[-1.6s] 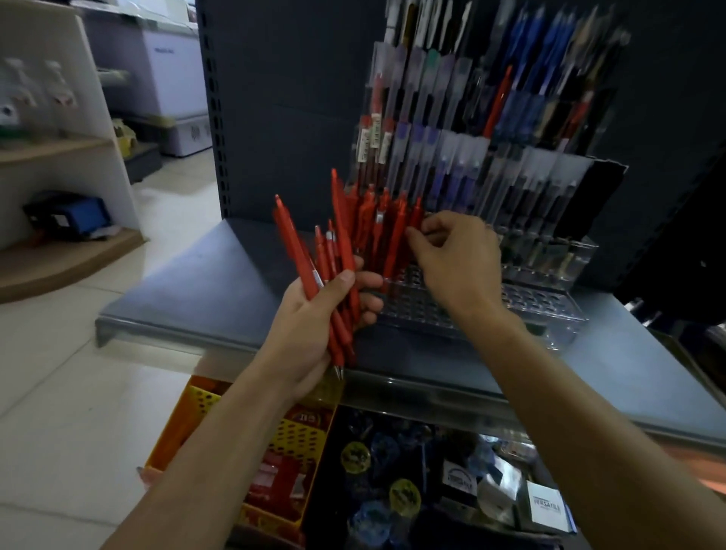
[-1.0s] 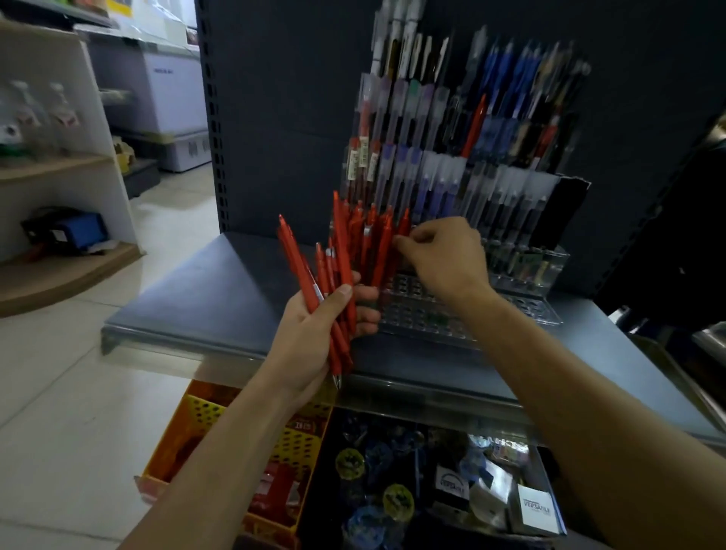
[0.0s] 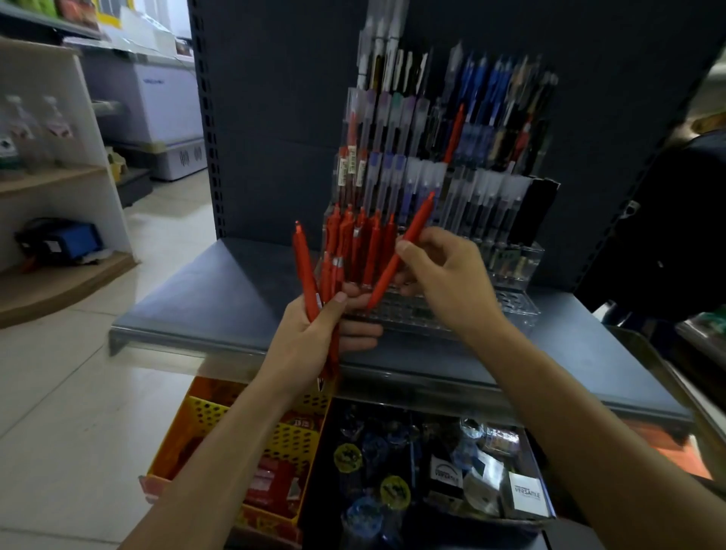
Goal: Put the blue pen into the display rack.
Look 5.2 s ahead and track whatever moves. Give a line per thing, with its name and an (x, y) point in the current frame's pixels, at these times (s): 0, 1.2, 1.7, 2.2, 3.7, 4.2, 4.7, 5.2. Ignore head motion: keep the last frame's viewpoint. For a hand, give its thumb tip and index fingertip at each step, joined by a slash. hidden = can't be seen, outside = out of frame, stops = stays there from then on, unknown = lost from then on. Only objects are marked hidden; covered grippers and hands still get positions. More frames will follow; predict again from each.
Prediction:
bunch of red pens: (322, 299) (317, 288) (328, 291) (344, 289) (337, 281) (343, 278) (340, 278) (370, 292)
red pen: (402, 249) (391, 250) (391, 251) (384, 253) hidden hidden hidden hidden
red pen: hidden hidden hidden hidden (398, 245) (396, 253) (387, 258) (386, 258)
left hand: (345, 292)/(362, 291) (346, 289)/(349, 268) (354, 281)/(360, 273) (329, 255)/(369, 286) (336, 276)/(349, 267) (346, 268)/(356, 258) (343, 269)/(355, 260) (383, 284)/(392, 270)
right hand: (399, 238)/(394, 246) (383, 250)/(397, 246) (383, 252)/(391, 263) (382, 261)/(387, 265) (391, 224)/(399, 242) (386, 243)/(400, 261) (376, 258)/(388, 271) (390, 261)/(382, 276)

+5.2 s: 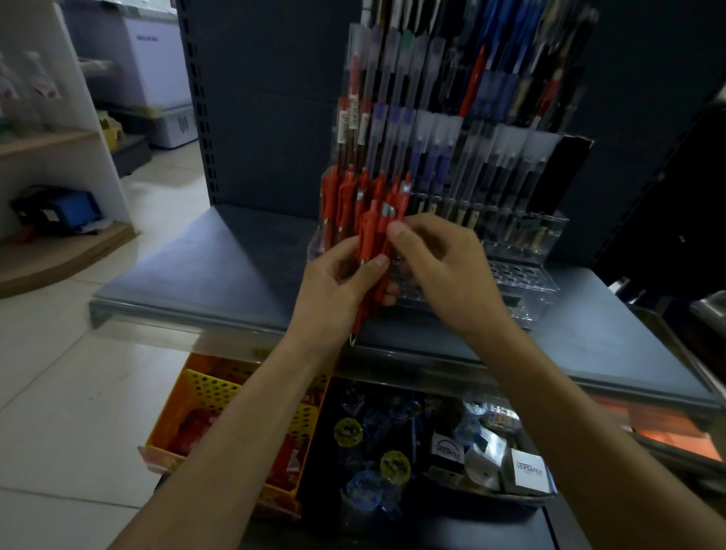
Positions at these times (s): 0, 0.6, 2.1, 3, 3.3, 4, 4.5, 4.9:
bunch of red pens: (371, 263) (352, 234) (408, 245) (353, 207) (354, 211) (351, 213) hidden hidden
red pen with clear barrel: (387, 244) (457, 187) hidden hidden hidden hidden hidden hidden
red pen with clear barrel: hidden hidden (412, 243) (424, 193) (419, 194) (405, 232) hidden hidden
red pen with clear barrel: hidden hidden hidden hidden hidden hidden (394, 231) (434, 208)
left hand: (385, 255)/(395, 238) (358, 232)/(373, 225) (411, 269)/(434, 239) (359, 221)/(371, 190) (352, 235)/(379, 231) (354, 237)/(380, 227) (388, 249)/(391, 242) (384, 273)/(403, 243)
right hand: (393, 228)/(384, 245) (445, 189)/(444, 191) (409, 248)/(415, 239) (417, 181)/(420, 200) (406, 184)/(419, 203) (392, 231)/(407, 244) (410, 227)/(397, 250) (431, 201)/(427, 213)

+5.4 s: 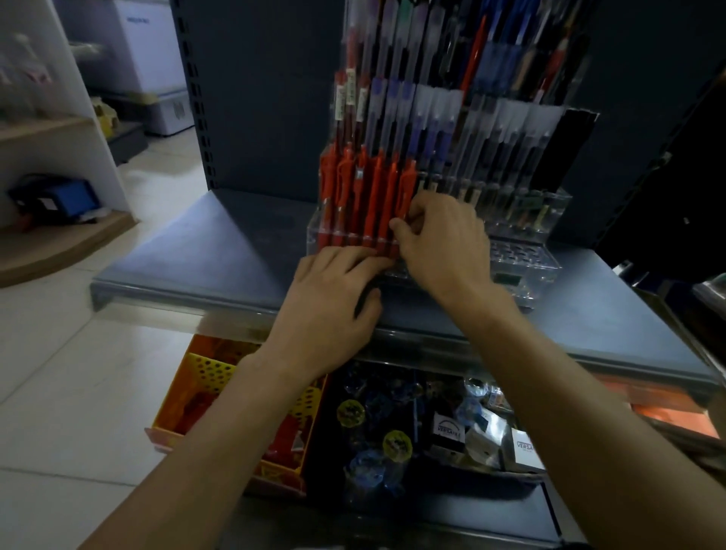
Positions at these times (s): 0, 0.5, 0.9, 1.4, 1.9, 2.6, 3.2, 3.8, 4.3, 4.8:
left hand: (375, 290)/(390, 261) (379, 298)/(386, 255) (348, 443)/(372, 376) outside outside outside outside outside outside outside
right hand: (393, 215)/(406, 222) (404, 234)/(409, 244) (392, 462)/(393, 390) outside outside outside outside outside outside outside

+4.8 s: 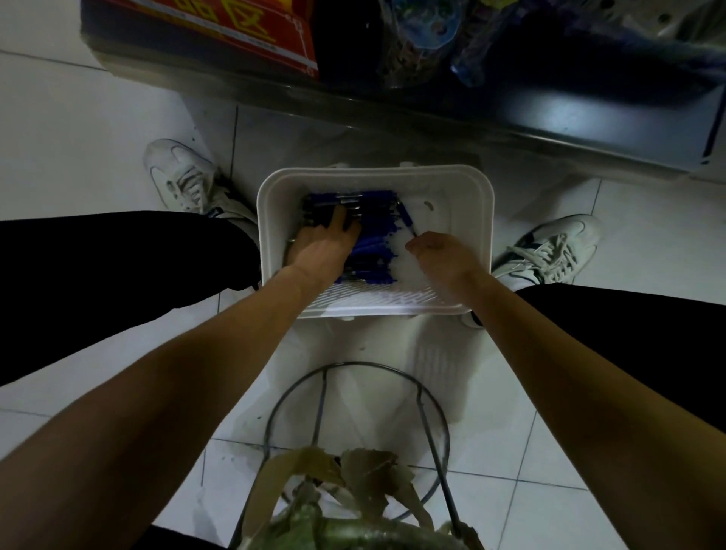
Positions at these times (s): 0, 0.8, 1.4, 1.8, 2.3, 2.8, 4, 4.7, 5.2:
bunch of blue pens: (354, 245) (354, 225) (354, 226) (358, 232) (352, 222) (428, 15) hidden hidden hidden
left hand: (334, 247)/(351, 217) (343, 228)/(347, 214) (370, 246)/(363, 229) (375, 246)/(381, 242) (372, 251)/(374, 244) (488, 107)/(536, 58) unknown
right hand: (415, 242)/(409, 249) (417, 249)/(410, 255) (419, 246)/(412, 250) (411, 231)/(406, 239) (454, 141)/(415, 190) unknown

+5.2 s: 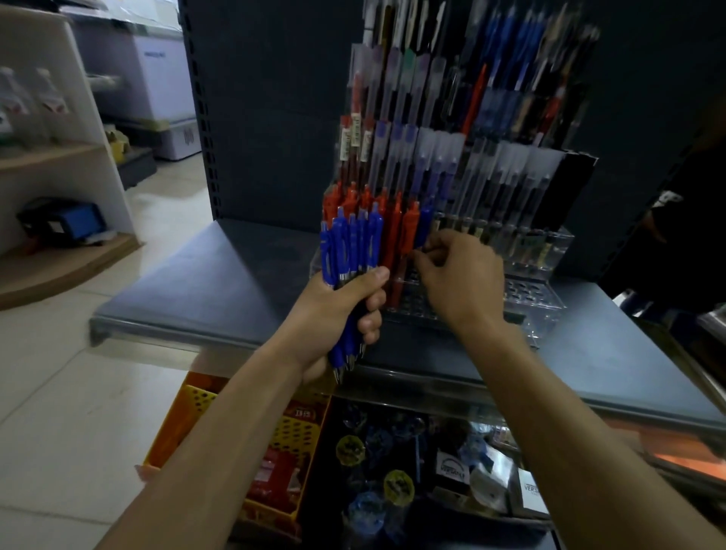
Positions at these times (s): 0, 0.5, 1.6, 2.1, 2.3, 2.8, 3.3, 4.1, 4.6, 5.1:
bunch of blue pens: (352, 286) (367, 299) (318, 266) (325, 274) (324, 275) (322, 272) (345, 276) (342, 278) (335, 267) (329, 276)
blue pen: hidden (390, 285) (428, 225) (427, 235) (443, 228) (433, 230) (425, 240) (425, 240) hidden hidden
blue pen: hidden hidden hidden hidden hidden hidden hidden (366, 253) (422, 243) (436, 234)
left hand: (389, 271)/(383, 278) (402, 288)/(410, 286) (344, 243)/(344, 250) (352, 252)/(351, 257) (351, 253)/(350, 256) (349, 250)/(350, 255) (378, 266)/(372, 264) (376, 264)/(378, 250) (363, 246)/(369, 249) (342, 249)/(345, 260)
right hand: (413, 247)/(417, 252) (393, 283)/(393, 286) (422, 233)/(427, 238) (418, 243)/(427, 248) (435, 229)/(442, 241) (428, 228)/(433, 238) (423, 257)/(428, 253) (380, 302)/(384, 286) (415, 274)/(415, 266) (412, 253)/(430, 266)

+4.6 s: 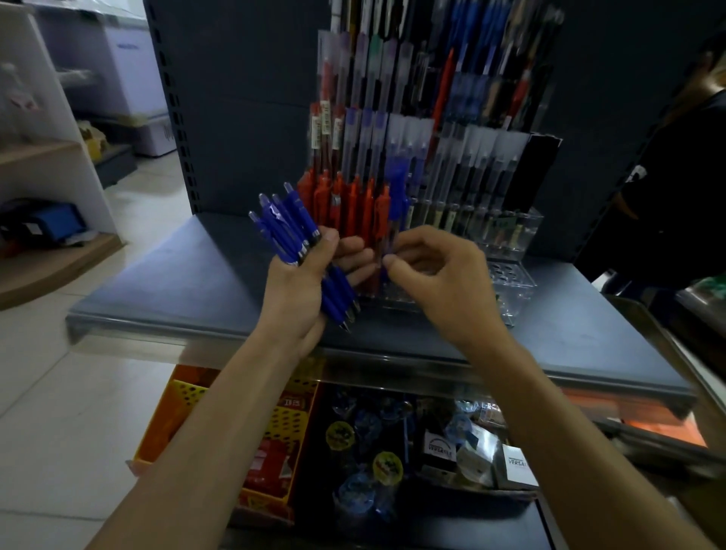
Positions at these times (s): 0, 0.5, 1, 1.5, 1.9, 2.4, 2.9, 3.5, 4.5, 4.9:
bunch of blue pens: (309, 254) (302, 263) (327, 264) (339, 267) (345, 271) (329, 256) (340, 257) (325, 259) (343, 260) (356, 265)
blue pen: (392, 227) (409, 219) (395, 233) (399, 224) stops
blue pen: hidden hidden (345, 250) (363, 252) (398, 236) (443, 200) (409, 220) (421, 221) stops
blue pen: hidden hidden hidden hidden hidden hidden hidden hidden (355, 245) (371, 250)
left hand: (336, 233)/(342, 235) (313, 235)/(317, 246) (347, 246)/(356, 237) (361, 253)/(375, 237) (369, 251)/(385, 228) (351, 249)/(356, 240) (362, 256)/(371, 231) (347, 259)/(356, 234) (363, 261)/(373, 238) (377, 262)/(391, 242)
right hand: (387, 258)/(386, 250) (387, 238)/(404, 250) (387, 243)/(391, 252) (365, 266)/(365, 271) (391, 255)/(394, 252) (428, 217)/(430, 216) (409, 232)/(410, 225) (408, 235)/(416, 256) (402, 235)/(413, 248) (388, 265)/(379, 270)

